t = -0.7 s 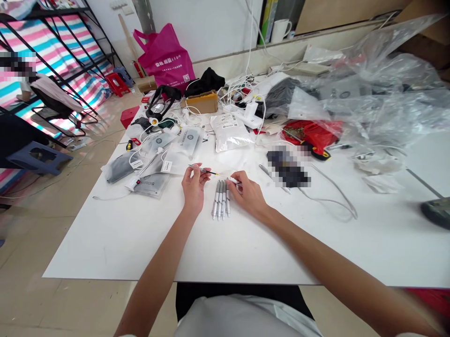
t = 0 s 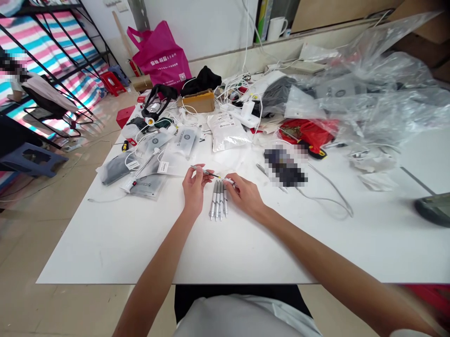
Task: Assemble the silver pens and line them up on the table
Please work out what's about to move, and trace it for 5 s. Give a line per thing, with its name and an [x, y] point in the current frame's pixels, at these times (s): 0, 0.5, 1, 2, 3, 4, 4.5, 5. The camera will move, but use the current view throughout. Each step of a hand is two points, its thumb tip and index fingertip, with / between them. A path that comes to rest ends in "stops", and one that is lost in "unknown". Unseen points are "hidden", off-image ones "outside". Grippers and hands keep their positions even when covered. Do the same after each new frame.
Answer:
silver pen with grey grip: [211, 175] [221, 177] [219, 178] [221, 180] [220, 179] [215, 178] [213, 186] [209, 190]
left hand: [201, 166]/[204, 167] [222, 176]/[218, 172] [221, 175]/[219, 175] [223, 178]/[223, 177] [220, 178]/[222, 176] [212, 174]/[216, 168] [205, 170]/[212, 169] [206, 173]/[219, 172]
right hand: [226, 182]/[225, 181] [226, 183]/[225, 180] [225, 184]/[224, 183] [225, 184]/[225, 183] [224, 184]/[225, 184] [221, 188]/[220, 185] [216, 202]/[213, 189] [213, 217]/[204, 206]

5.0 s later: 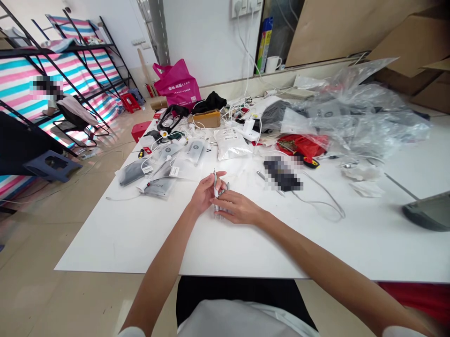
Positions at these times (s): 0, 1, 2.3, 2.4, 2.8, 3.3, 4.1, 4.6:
silver pen with grey grip: [216, 188] [218, 200] [218, 205] stops
silver pen with grey grip: [269, 182] [269, 182] [269, 182] [269, 182] [269, 182] [264, 180] [240, 185] [233, 189]
left hand: [214, 173]/[224, 174] [227, 178]/[228, 180] [224, 186]/[225, 184] [222, 185]/[224, 183] [220, 185]/[222, 184] [219, 182]/[221, 182] [237, 186]/[239, 177] [238, 187]/[239, 186]
right hand: [218, 213]/[211, 202] [222, 197]/[219, 193] [231, 193]/[227, 182] [232, 193]/[229, 182] [234, 192]/[231, 181] [261, 178]/[266, 172] [244, 189]/[246, 187] [237, 194]/[242, 192]

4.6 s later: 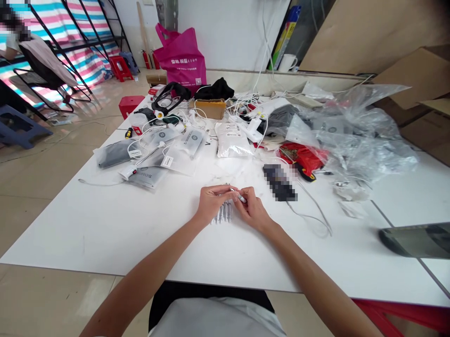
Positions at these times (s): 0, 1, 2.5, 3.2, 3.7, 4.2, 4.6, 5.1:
silver pen with grey grip: [232, 193] [233, 192] [234, 188] [227, 180] [218, 176] [220, 178] [233, 187] [224, 181]
left hand: [239, 193]/[239, 191] [236, 189]/[232, 190] [231, 183]/[228, 184] [218, 172]/[217, 176] [213, 169]/[211, 172] [215, 170]/[214, 172] [226, 178]/[224, 179] [216, 172]/[214, 173]
right hand: [234, 198]/[239, 196] [233, 197]/[232, 209] [238, 194]/[237, 194] [242, 192]/[235, 185] [244, 190]/[239, 186] [240, 192]/[239, 185] [238, 195]/[241, 192] [239, 193]/[237, 190]

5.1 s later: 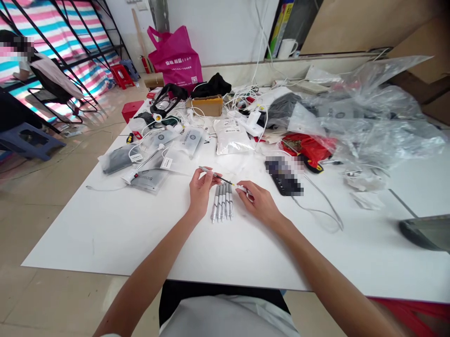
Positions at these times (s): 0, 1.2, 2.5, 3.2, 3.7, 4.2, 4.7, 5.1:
silver pen with grey grip: [222, 179] [233, 186] [233, 186] [228, 183] [225, 181] [225, 184] [225, 188] [228, 185]
left hand: [212, 170]/[212, 172] [234, 186]/[233, 183] [232, 185]/[232, 184] [227, 181]/[229, 181] [223, 177]/[227, 179] [221, 175]/[226, 175] stops
right hand: [239, 191]/[237, 187] [237, 193]/[238, 192] [237, 192]/[236, 193] [240, 187]/[237, 198] [237, 191]/[234, 191] [231, 201]/[229, 186] [230, 205]/[226, 202] [236, 197]/[234, 194]

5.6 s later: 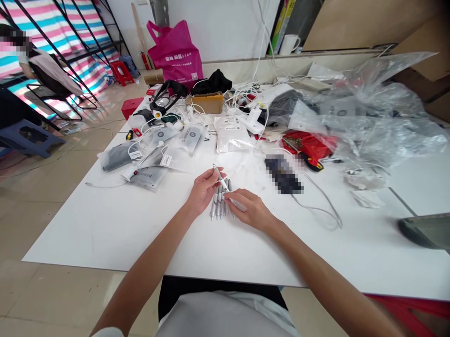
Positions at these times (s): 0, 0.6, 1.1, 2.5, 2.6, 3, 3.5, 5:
silver pen with grey grip: [213, 206] [213, 206] [213, 206] [213, 206] [213, 206] [213, 206] [213, 206] [209, 189]
silver pen with grey grip: [223, 183] [224, 187] [224, 187] [232, 185] stops
left hand: [218, 171]/[222, 171] [223, 179]/[233, 178] [223, 178]/[231, 177] [220, 181]/[221, 179] [217, 178]/[218, 176] [230, 193]/[231, 180] [246, 226]/[249, 200] [210, 192]/[211, 188]
right hand: [229, 204]/[223, 200] [225, 214]/[216, 209] [223, 220]/[216, 210] [244, 186]/[239, 178] [253, 179]/[250, 174] [258, 176]/[256, 175] [253, 178]/[252, 178] [165, 247]/[161, 240]

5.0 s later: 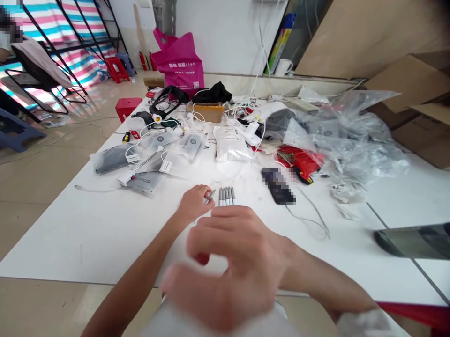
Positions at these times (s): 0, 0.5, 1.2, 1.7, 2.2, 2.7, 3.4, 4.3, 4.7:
silver pen with grey grip: [210, 197] [210, 187] [226, 194] [234, 191] [226, 202] [227, 199] [228, 202] [221, 196] [214, 189]
left hand: [211, 201]/[212, 197] [201, 180]/[200, 179] [221, 194]/[221, 189] [219, 190]/[221, 183] [219, 189]/[223, 192] [226, 193]/[223, 188] [228, 198]/[228, 194] [222, 190]/[220, 193] [213, 182]/[212, 185]

